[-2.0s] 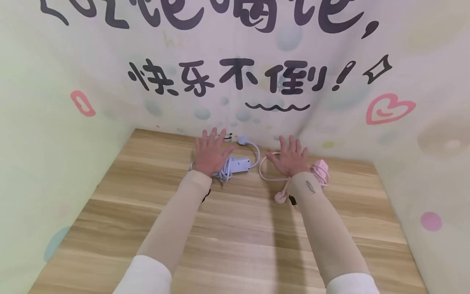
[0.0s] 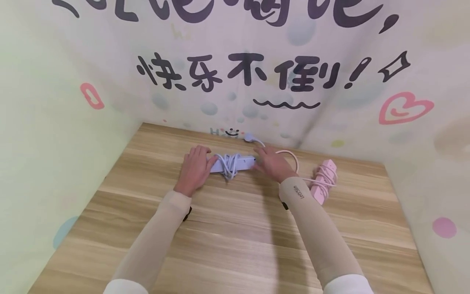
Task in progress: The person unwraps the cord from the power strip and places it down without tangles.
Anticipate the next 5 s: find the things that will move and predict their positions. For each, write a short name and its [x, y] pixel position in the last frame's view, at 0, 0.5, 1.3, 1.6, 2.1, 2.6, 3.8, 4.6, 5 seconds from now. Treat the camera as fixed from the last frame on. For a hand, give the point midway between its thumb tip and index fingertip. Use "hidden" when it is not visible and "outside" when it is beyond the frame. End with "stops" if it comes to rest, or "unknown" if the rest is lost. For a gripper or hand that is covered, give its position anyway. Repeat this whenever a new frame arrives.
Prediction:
light blue power strip with cord: [231, 164] [231, 164] [231, 164] [231, 163] [233, 161] [235, 158] [257, 150] [260, 149] [262, 147]
left hand: [213, 154] [215, 161] [211, 164] [211, 163] [213, 159] [215, 157] [235, 149] [243, 147] [243, 146]
right hand: [252, 158] [251, 163] [251, 163] [252, 163] [253, 162] [256, 160] [281, 158] [285, 157] [286, 154]

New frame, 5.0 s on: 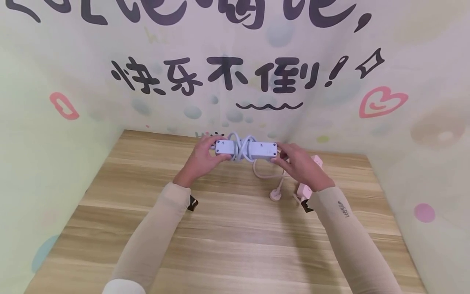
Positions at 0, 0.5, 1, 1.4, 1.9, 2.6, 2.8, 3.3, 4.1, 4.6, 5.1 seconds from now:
right hand: [271, 155] [272, 165] [274, 161] [275, 156] [280, 148] [287, 142] [287, 144] [291, 155] [292, 175] [290, 184] [287, 183]

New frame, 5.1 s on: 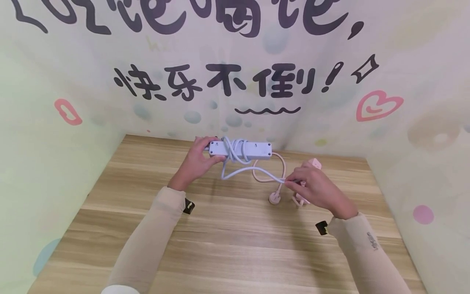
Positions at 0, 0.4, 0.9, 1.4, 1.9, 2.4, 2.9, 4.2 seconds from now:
light blue power strip with cord: [240, 149] [240, 148] [242, 150] [243, 152] [245, 154] [246, 157] [245, 160] [243, 156]
left hand: [222, 150] [222, 149] [224, 152] [225, 152] [226, 154] stops
right hand: [285, 186] [280, 181] [277, 172] [280, 168] [286, 157] [291, 149] [297, 144] [316, 140]

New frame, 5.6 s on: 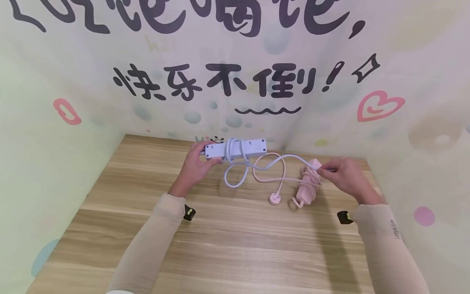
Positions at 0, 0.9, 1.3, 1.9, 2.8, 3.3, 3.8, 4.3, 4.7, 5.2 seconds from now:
light blue power strip with cord: [236, 149] [238, 152] [237, 152] [238, 153] [233, 149] [226, 143] [218, 140] [218, 143] [218, 145] [225, 152]
left hand: [218, 152] [220, 154] [220, 154] [220, 154] [215, 152] [209, 146] [200, 145] [199, 146] [198, 148] [206, 153]
right hand: [316, 172] [304, 181] [295, 168] [268, 167] [268, 191] [273, 192] [281, 180] [280, 173] [280, 162] [286, 155]

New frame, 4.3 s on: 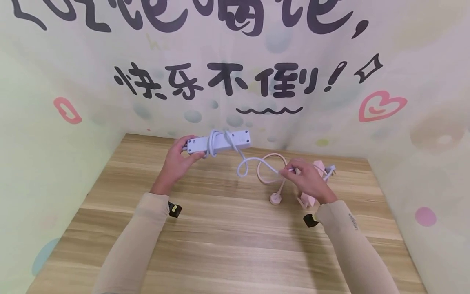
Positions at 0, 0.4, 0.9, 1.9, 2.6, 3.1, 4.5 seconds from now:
light blue power strip with cord: [219, 143] [219, 145] [226, 152] [227, 153] [227, 155] [223, 151] [221, 145]
left hand: [200, 145] [200, 148] [207, 153] [209, 155] [211, 156] [206, 153] [203, 150]
right hand: [282, 174] [282, 162] [287, 155] [282, 161] [296, 146] [310, 144] [285, 170]

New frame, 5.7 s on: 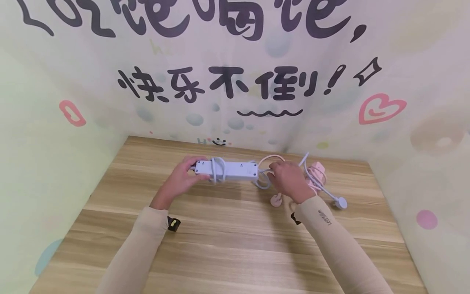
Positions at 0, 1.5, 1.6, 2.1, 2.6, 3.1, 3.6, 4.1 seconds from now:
light blue power strip with cord: [227, 170] [227, 184] [227, 184] [229, 184] [226, 180] [223, 174] [219, 165] [217, 160]
left hand: [208, 168] [210, 181] [210, 181] [211, 180] [209, 178] [206, 173] [201, 166] [200, 163]
right hand: [270, 174] [251, 170] [252, 169] [257, 159] [267, 152] [279, 150] [281, 159] [276, 172]

